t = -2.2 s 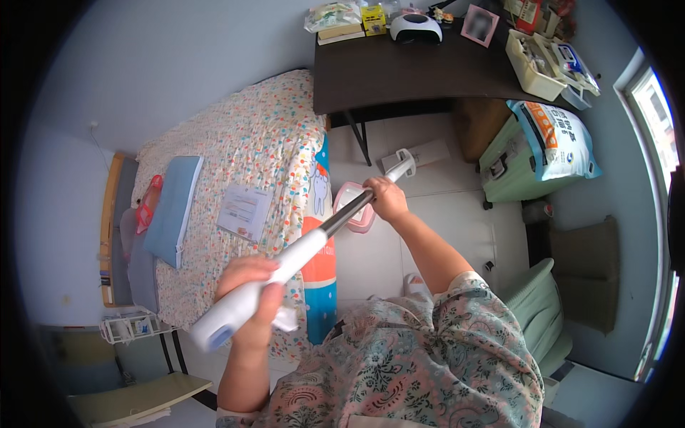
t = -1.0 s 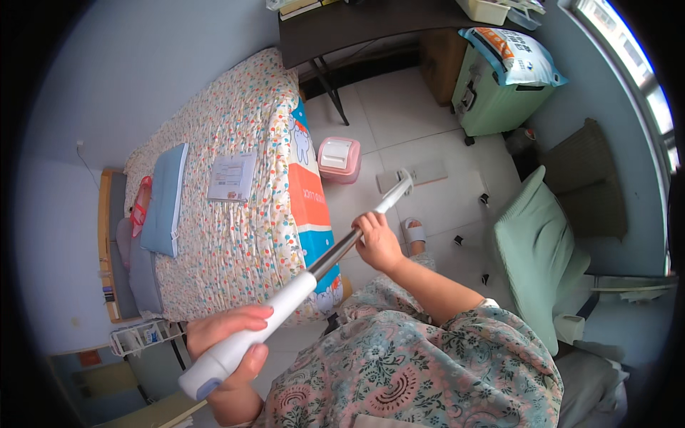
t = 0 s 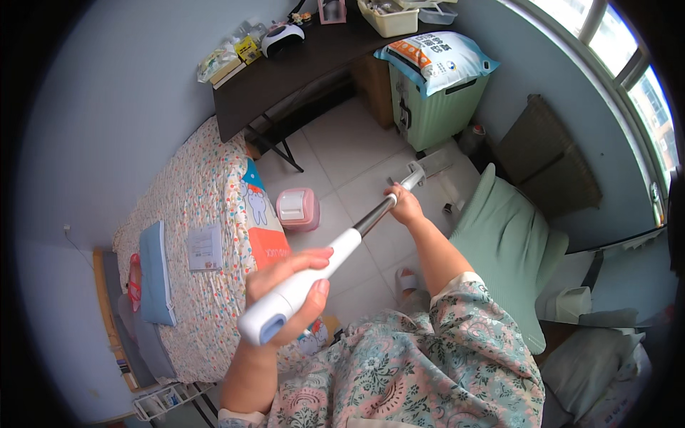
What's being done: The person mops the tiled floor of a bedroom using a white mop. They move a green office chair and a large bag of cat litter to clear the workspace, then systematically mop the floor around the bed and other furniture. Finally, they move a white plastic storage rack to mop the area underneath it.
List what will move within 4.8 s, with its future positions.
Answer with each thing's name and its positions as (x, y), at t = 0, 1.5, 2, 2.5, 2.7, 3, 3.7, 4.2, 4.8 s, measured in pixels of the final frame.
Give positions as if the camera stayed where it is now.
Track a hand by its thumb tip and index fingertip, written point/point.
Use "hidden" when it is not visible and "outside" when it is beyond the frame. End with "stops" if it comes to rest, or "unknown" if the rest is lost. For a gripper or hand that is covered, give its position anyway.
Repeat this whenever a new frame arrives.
white flat mop: (377, 214) (272, 330) (376, 271) (470, 252) (443, 247) (396, 251) (295, 351) (267, 324) (257, 278)
green office chair: (507, 244) (507, 244) (499, 249) (492, 261) (488, 259) (474, 248) (417, 240) (402, 227) (387, 181)
left hand: (324, 282)/(322, 260) (177, 389)/(175, 355) (394, 286)/(391, 283) (461, 271)/(459, 261) (445, 263)/(441, 258) (413, 264)/(410, 261) (327, 329)/(325, 322) (299, 308)/(300, 302) (285, 265)/(288, 262)
right hand: (388, 202)/(388, 194) (305, 313)/(303, 297) (528, 317)/(549, 329) (534, 332)/(543, 327) (541, 323)/(551, 315) (540, 304)/(550, 292) (493, 247)/(496, 240) (475, 241)/(482, 232) (452, 174)/(467, 165)

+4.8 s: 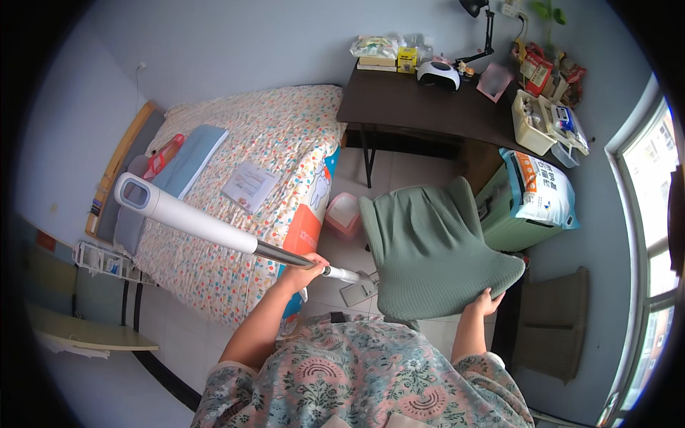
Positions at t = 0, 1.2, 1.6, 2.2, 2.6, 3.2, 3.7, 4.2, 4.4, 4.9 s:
white flat mop: (289, 258) (323, 241) (299, 261) (303, 261) (319, 256) (316, 252) (351, 277) (370, 239) (385, 231) (380, 253)
green office chair: (433, 253) (439, 222) (437, 204) (426, 188) (430, 167) (429, 156) stops
white tissue: hidden (335, 282) (320, 294) (327, 291) hidden hidden hidden (402, 232) (400, 261) (366, 330)
left hand: (321, 266)/(325, 265) (353, 252)/(353, 253) (339, 263)/(339, 265) (342, 263)/(343, 264) (355, 254)/(354, 256) (356, 250)/(358, 252) (386, 265)/(385, 266) (385, 208)/(362, 174) (386, 256)/(337, 207) (359, 313)/(342, 303)
right hand: (487, 287)/(502, 288) (466, 272)/(472, 261) (467, 230)/(474, 224) (423, 224)/(430, 218) (422, 196)/(429, 188) (447, 177)/(444, 158) (381, 277)/(366, 300) (385, 235)/(382, 237) (392, 219)/(387, 221) (379, 232)/(387, 229)

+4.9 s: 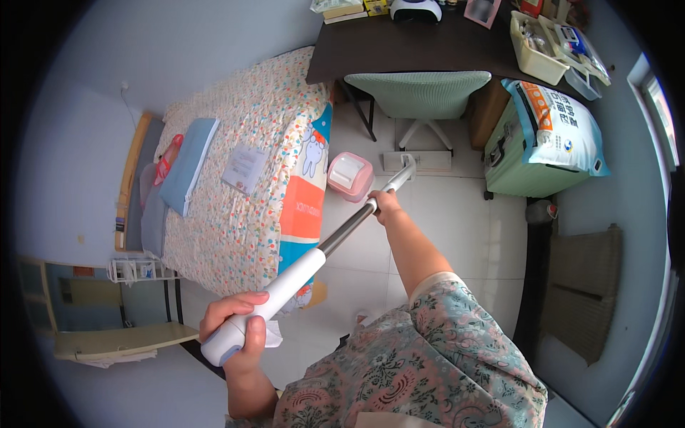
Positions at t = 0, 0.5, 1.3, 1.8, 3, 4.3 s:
white flat mop: (349, 226) (301, 306) (424, 183) (415, 99) (487, 20) (453, 20)
white tissue: (271, 335) (207, 391) (318, 244) (399, 110) (474, 11) (442, 16)
left hand: (261, 318)/(243, 308) (200, 387)/(191, 376) (288, 204)/(276, 193) (410, 71)/(398, 71) outside outside
right hand: (370, 194)/(381, 189) (342, 258)/(354, 253) (435, 202)/(432, 202) (487, 210)/(488, 209) (533, 104)/(541, 100) unknown

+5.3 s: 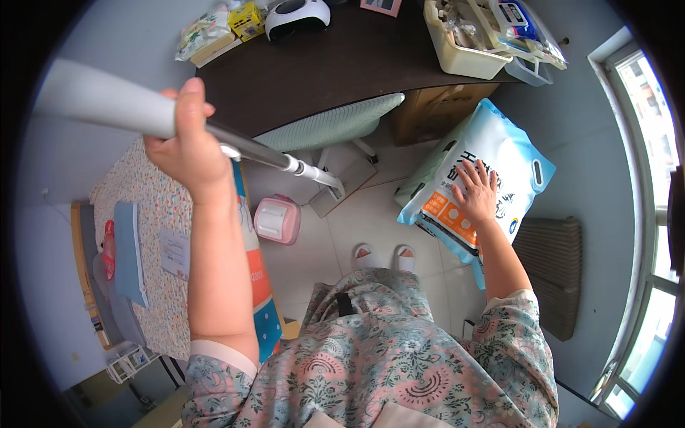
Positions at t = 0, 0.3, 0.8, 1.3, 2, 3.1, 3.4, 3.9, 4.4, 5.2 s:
white flat mop: (259, 153) (295, 89) (364, 69) (470, 117) (456, 120) (385, 75) (344, 71) (353, 74) (381, 103) (422, 113)
blue and white cat litter bag: (479, 185) (492, 161) (492, 164) (503, 174) (498, 180) (485, 194) (486, 197) (491, 196) (489, 205) (472, 206)
green wheeled suitcase: (424, 177) (436, 150) (444, 181) hidden hidden (429, 175) (433, 162) hidden hidden hidden
white tissue: (229, 152) (275, 83) (383, 134) (432, 165) (426, 173) hidden hidden hidden hidden hidden
left hand: (192, 82)/(184, 95) (263, 8)/(247, 22) (392, 72)/(383, 79) (472, 139)/(462, 136) (460, 143)/(455, 143) (394, 90)/(387, 96) (357, 84)/(354, 88) (370, 88)/(367, 92) (390, 119)/(385, 121) (428, 130)/(423, 130)
right hand: (456, 185)/(460, 166) (456, 195)/(457, 172) (499, 179)/(513, 162) (520, 198)/(526, 200) (513, 251)/(497, 262) (500, 282)/(487, 290) (500, 287)/(489, 296) (448, 269)/(438, 282) (412, 236)/(402, 254) (523, 278)/(524, 281)

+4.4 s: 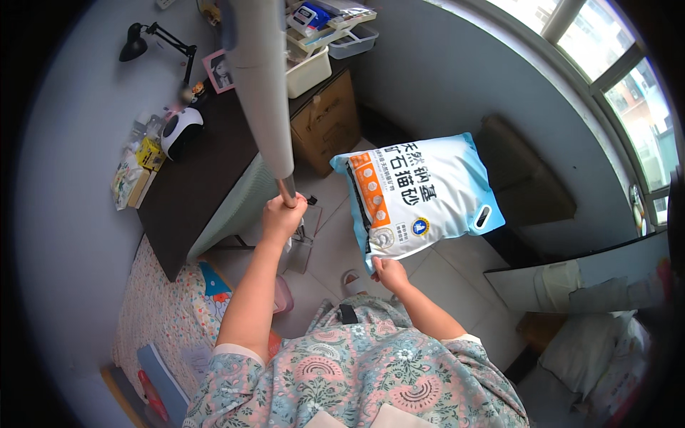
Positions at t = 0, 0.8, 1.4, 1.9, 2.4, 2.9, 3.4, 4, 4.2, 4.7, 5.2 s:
white flat mop: (287, 190) (321, 173) (313, 144) (246, 142) (219, 116) (241, 141) (306, 152) (320, 138) (327, 116) (339, 98) (345, 66)
blue and white cat litter bag: (417, 197) (403, 204) (414, 217) (431, 223) (432, 198) stops
left hand: (300, 199)/(298, 201) (332, 183)/(330, 184) (327, 153)/(321, 159) (267, 134)/(261, 138) (272, 113)/(257, 105) (100, 140)/(96, 132) (250, 146)/(230, 118) (254, 136)/(249, 115) (281, 112)/(283, 91) (327, 83)/(326, 71) (350, 30)/(347, 28)
right hand: (374, 259)/(377, 274) (486, 225)/(488, 226) (489, 253)/(492, 256) (495, 266)/(499, 269) (330, 151)/(324, 178) (303, 135)/(302, 138) (332, 146)/(333, 148) (348, 131)/(347, 133) (330, 120)/(336, 126) (334, 110)/(340, 112) (334, 84)/(336, 84)

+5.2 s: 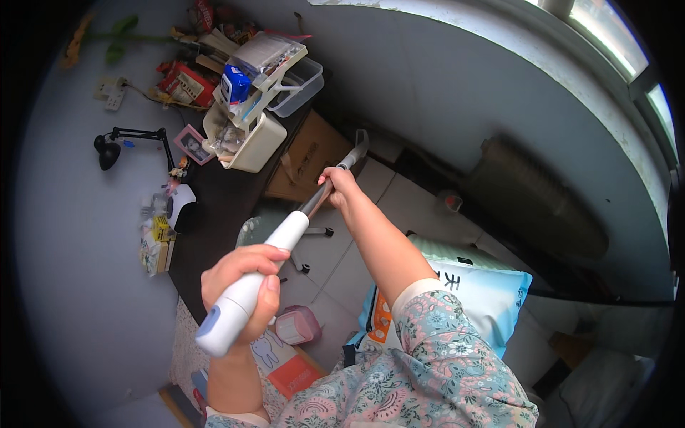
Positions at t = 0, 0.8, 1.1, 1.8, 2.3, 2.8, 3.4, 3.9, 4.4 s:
white flat mop: (318, 199) (311, 269) (319, 294) (304, 320) (312, 324) (278, 388) (269, 412) outside outside
blue and white cat litter bag: (455, 296) (455, 296) (455, 296) (455, 296) (455, 296) (455, 296) (455, 296) (455, 296) (432, 295)
left hand: (275, 282)/(270, 271) (239, 391)/(232, 372) (263, 426)/(252, 409) outside outside outside outside outside outside
right hand: (323, 172)/(326, 172) (325, 229)/(344, 217) (328, 251)/(349, 236) (317, 271)/(338, 262) (335, 268)/(350, 255) (301, 338)/(326, 319) (290, 364)/(306, 346) (286, 390)/(306, 378) (439, 331)/(445, 308)

